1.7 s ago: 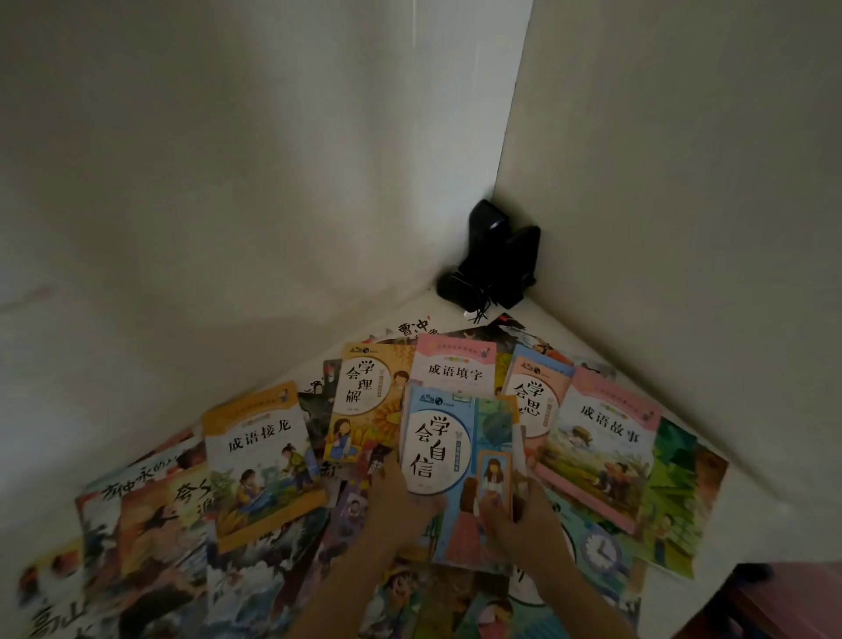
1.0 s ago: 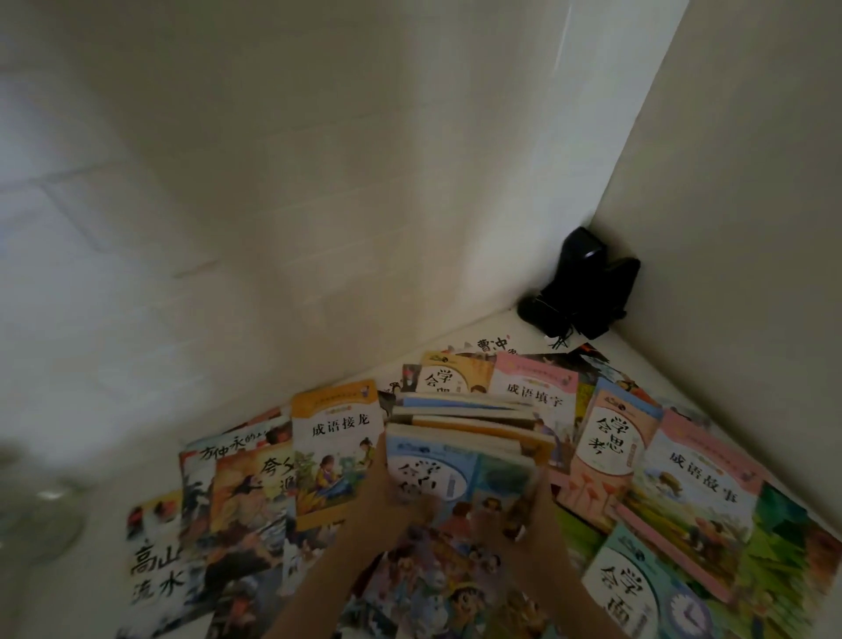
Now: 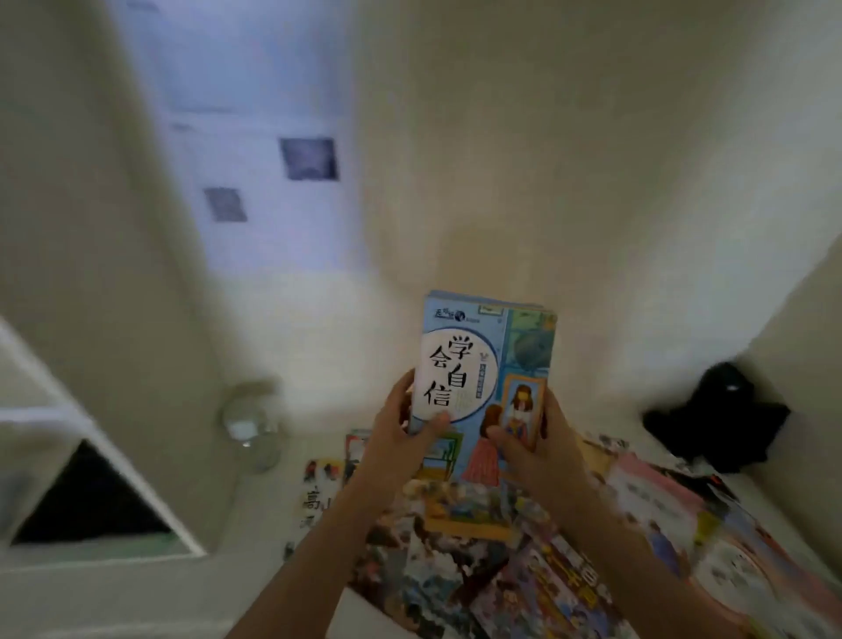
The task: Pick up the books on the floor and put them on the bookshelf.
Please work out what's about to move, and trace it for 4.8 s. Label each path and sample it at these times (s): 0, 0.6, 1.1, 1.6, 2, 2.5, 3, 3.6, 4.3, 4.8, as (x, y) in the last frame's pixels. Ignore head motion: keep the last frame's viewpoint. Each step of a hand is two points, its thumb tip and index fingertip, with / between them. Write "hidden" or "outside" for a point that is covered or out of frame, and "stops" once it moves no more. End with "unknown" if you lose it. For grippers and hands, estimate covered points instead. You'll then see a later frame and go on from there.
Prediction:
stack of books with blue cover: (482, 389) hidden outside outside outside outside outside hidden hidden hidden
stack of books with orange cover: (471, 510) (471, 510) (471, 510) (471, 510) (471, 510) (471, 510) (471, 510) (471, 510) (471, 510) (464, 473)

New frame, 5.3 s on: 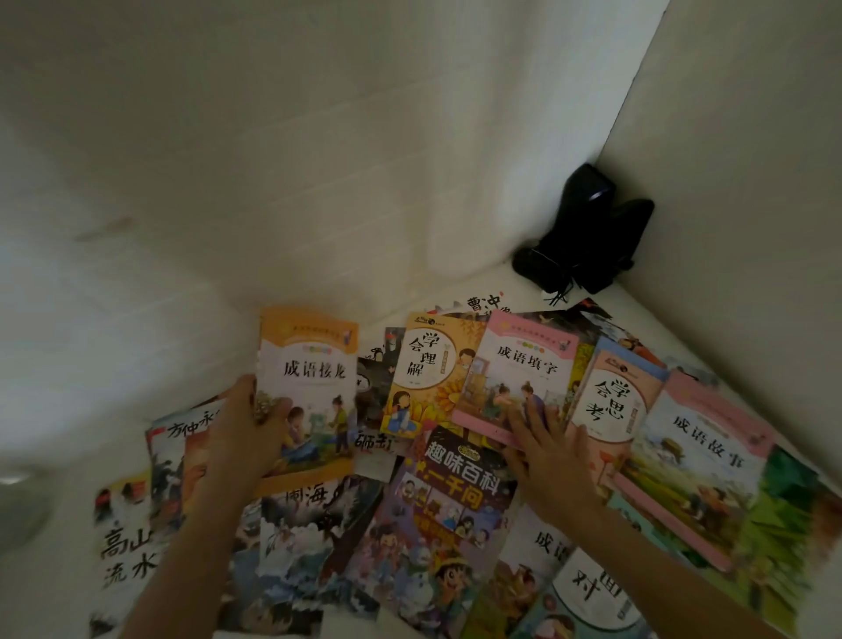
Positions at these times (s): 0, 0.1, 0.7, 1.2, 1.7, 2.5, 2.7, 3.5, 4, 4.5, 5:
stack of books with orange cover: (307, 399) (349, 407) (435, 511) (494, 349) (457, 364) (642, 378) (728, 447) (629, 425) (620, 348) (593, 384) (555, 356)
left hand: (288, 396)/(282, 387) (321, 408)/(320, 398) (402, 484)/(402, 467) (473, 346)/(480, 320) (441, 365)/(418, 339) (629, 377)/(615, 339) (723, 443)/(665, 408) (640, 424)/(604, 405) (596, 368)/(587, 321) (585, 418)/(534, 349) (517, 392)/(497, 331)
right hand: (509, 447)/(517, 402) (510, 439)/(513, 402) (530, 446)/(528, 400) (537, 435)/(530, 431) (487, 399)/(521, 366) (651, 398)/(660, 434) (742, 465)/(791, 513) (645, 449)/(685, 422) (625, 384)/(672, 338) (589, 418)/(645, 382) (565, 404)/(603, 353)

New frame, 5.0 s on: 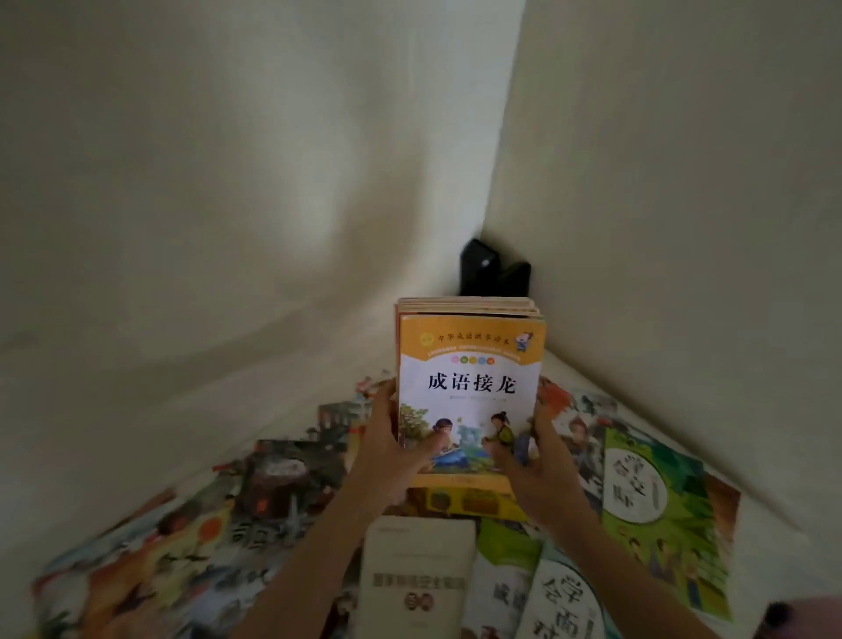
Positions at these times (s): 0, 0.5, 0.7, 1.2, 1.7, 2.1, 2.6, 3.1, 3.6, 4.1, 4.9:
stack of books with teal cover: (566, 606) (566, 606) (566, 606) (566, 606) (566, 606) (566, 606) (566, 606) (566, 606) (566, 606) outside (424, 599)
right hand: (488, 441)/(508, 389) outside unknown

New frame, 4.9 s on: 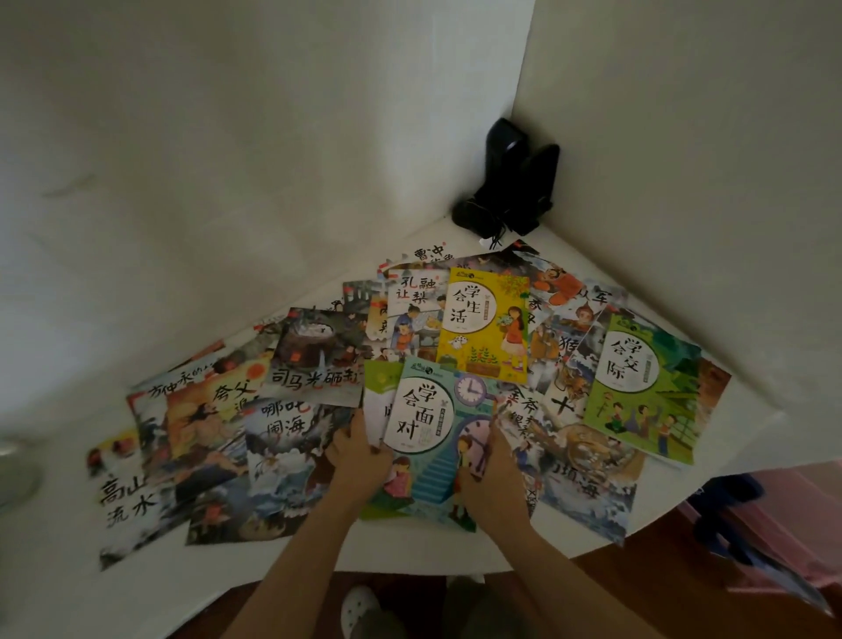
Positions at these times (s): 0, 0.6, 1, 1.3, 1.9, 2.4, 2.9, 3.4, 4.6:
stack of books with teal cover: (432, 441) (416, 418) (399, 435) (400, 438) (464, 328) (492, 314) (657, 368) (666, 389) (552, 326)
left hand: (394, 449)/(367, 408) (390, 414)/(371, 394) (374, 437)/(354, 415) (374, 443)/(343, 402) (440, 327)/(426, 305) (474, 315)/(451, 288) (653, 366)/(619, 347) (645, 387)/(622, 364) (544, 333)/(514, 291)
right hand: (462, 462)/(487, 423) (440, 433)/(465, 400) (453, 443)/(452, 434) (416, 431)/(424, 428) (492, 344)/(489, 345) (512, 331)/(515, 331) (685, 391)/(700, 369) (661, 411)/(677, 405) (552, 351)/(583, 324)

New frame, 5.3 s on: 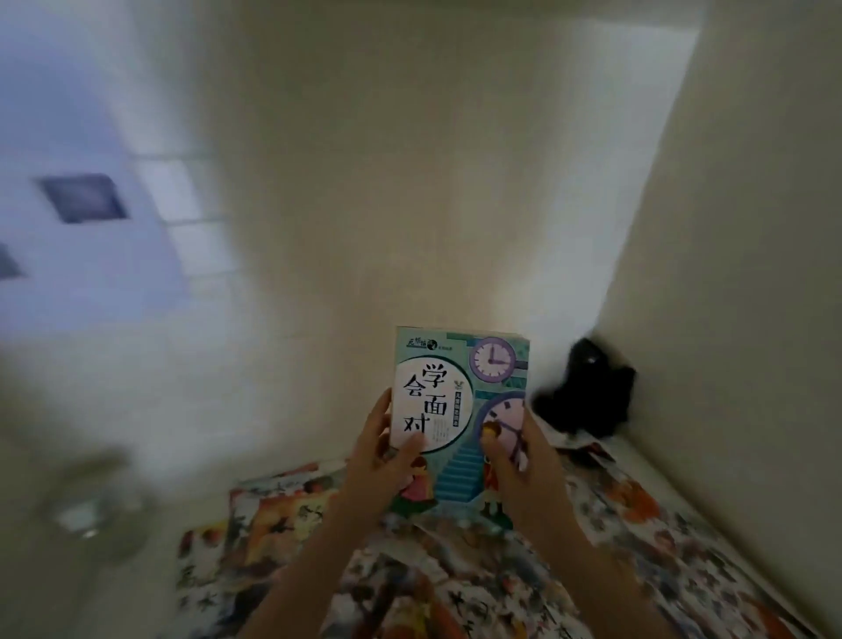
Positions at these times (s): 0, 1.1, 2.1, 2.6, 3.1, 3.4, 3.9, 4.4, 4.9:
stack of thin picture books with dark gray cover: (382, 491) (382, 491) (382, 491) (382, 491) (382, 491) (382, 491) (374, 504) (321, 537) (275, 546)

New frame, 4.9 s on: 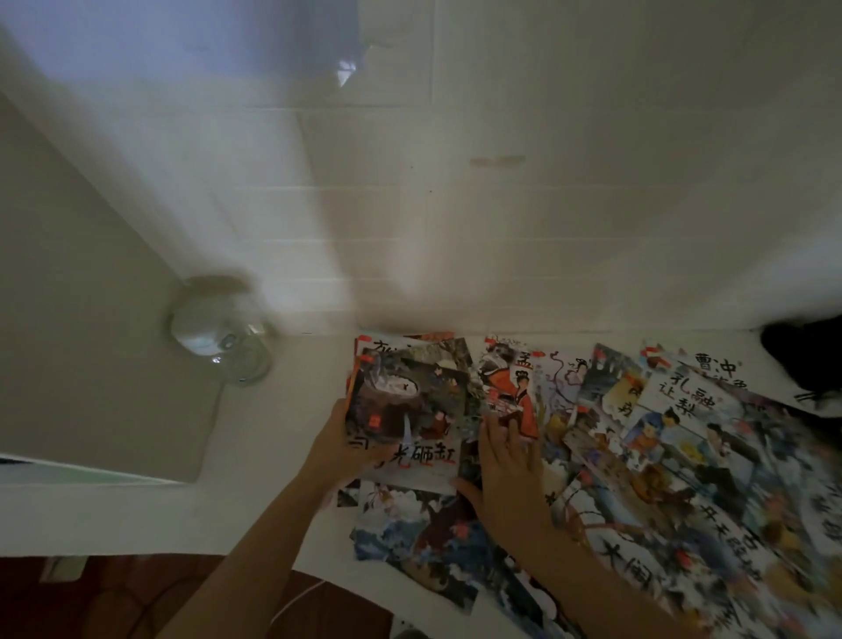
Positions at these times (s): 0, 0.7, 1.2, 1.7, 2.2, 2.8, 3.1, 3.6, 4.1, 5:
stack of thin picture books with dark gray cover: (408, 419) (429, 378) (417, 394) (424, 399) (410, 393) (390, 424) (504, 402) (553, 415) (552, 409) (526, 400)
left hand: (401, 444)/(371, 397) (398, 419)/(380, 373) (384, 421)/(375, 397) (400, 415)/(372, 376) (386, 406)/(358, 380) (369, 404)/(353, 400) (472, 372)/(456, 366) (530, 390)/(487, 363) (523, 394)/(499, 370) (482, 413)/(467, 381)
right hand: (453, 459)/(485, 440) (476, 406)/(513, 350) (481, 415)/(510, 359) (453, 415)/(473, 383) (445, 404)/(458, 382) (427, 408)/(432, 405) (540, 399)/(554, 385) (576, 452)/(633, 422) (603, 468)/(629, 428) (558, 432)/(569, 407)

